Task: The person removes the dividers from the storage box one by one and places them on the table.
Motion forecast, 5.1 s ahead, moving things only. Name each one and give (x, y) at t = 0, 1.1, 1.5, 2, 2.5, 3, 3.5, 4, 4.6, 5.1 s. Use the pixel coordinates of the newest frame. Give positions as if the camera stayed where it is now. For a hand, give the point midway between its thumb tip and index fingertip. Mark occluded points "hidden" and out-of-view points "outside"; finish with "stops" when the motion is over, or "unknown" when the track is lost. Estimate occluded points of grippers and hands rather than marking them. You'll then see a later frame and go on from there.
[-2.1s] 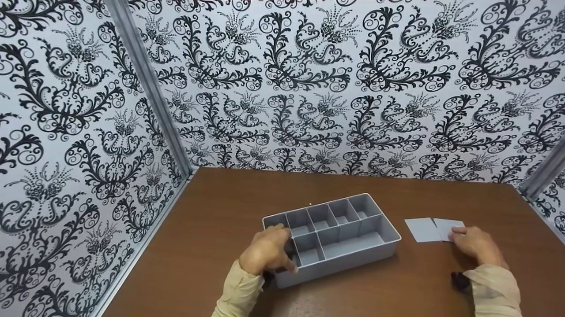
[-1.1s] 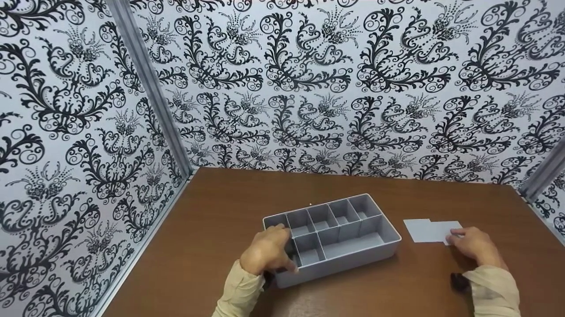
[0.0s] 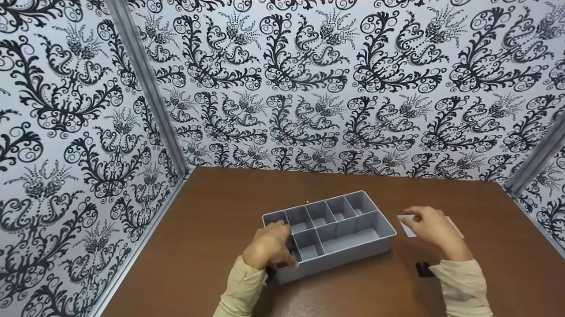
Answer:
right hand: (402, 219) (346, 228) (337, 234) (328, 238) (326, 240) (321, 245) stops

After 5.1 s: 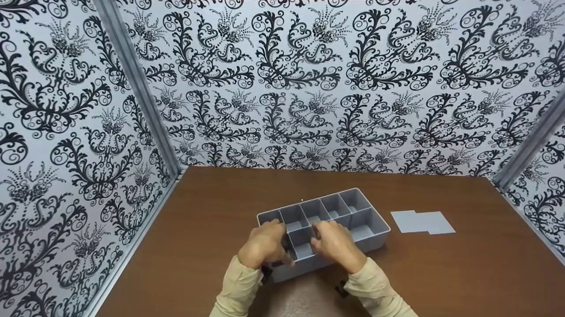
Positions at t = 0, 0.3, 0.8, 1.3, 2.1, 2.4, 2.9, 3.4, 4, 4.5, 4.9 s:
right hand: (317, 242) (315, 237) (313, 236) (314, 238) (318, 240) (318, 239) (318, 239) (317, 239) (318, 234) (317, 231) (317, 229)

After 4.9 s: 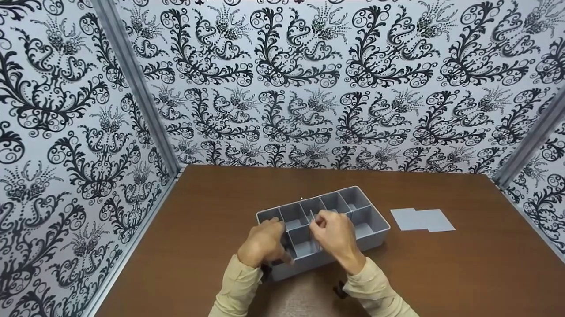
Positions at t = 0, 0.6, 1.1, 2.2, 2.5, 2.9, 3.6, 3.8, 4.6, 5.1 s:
gray plastic divider: (313, 229) (313, 229) (313, 229) (314, 230) (314, 229) (315, 221) (325, 216) (337, 215) (385, 204) (406, 210)
right hand: (316, 227) (316, 227) (316, 227) (318, 229) (318, 230) (321, 219) (334, 212) (345, 211) (396, 201) (417, 206)

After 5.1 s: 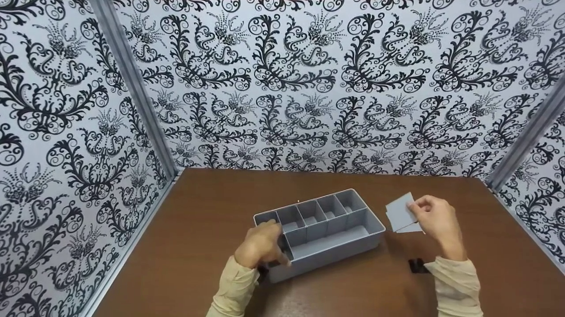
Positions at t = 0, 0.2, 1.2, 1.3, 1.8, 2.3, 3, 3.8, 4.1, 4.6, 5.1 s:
gray plastic divider: (401, 212) (404, 216) (407, 237) (407, 238) (408, 241) (410, 244) stops
right hand: (412, 208) (414, 213) (418, 234) (418, 236) (420, 239) (428, 244) (426, 247) (429, 248) (429, 246) (427, 237) (392, 227)

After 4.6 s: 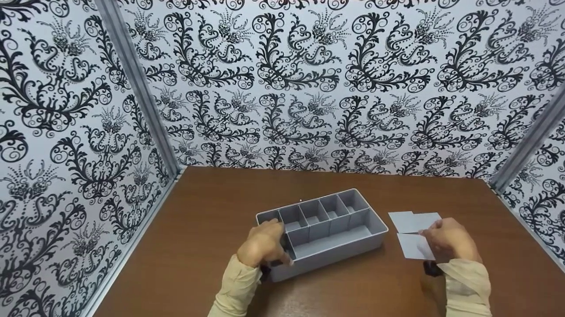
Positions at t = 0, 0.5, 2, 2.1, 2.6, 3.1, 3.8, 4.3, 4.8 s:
right hand: (430, 238) (395, 228) (306, 236) (303, 237) (295, 239) (291, 241) (291, 245) stops

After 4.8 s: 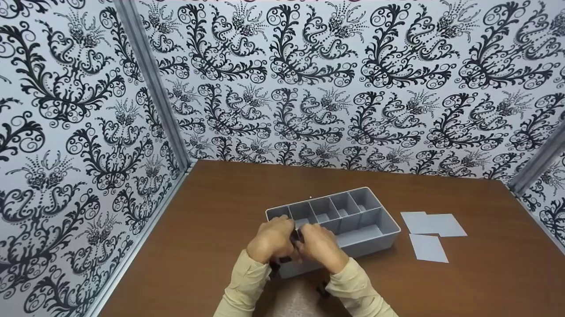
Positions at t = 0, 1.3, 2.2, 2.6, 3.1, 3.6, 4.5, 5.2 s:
right hand: (302, 246) (303, 247) (303, 244) (303, 242) (302, 240) (301, 239) (301, 236) (302, 234)

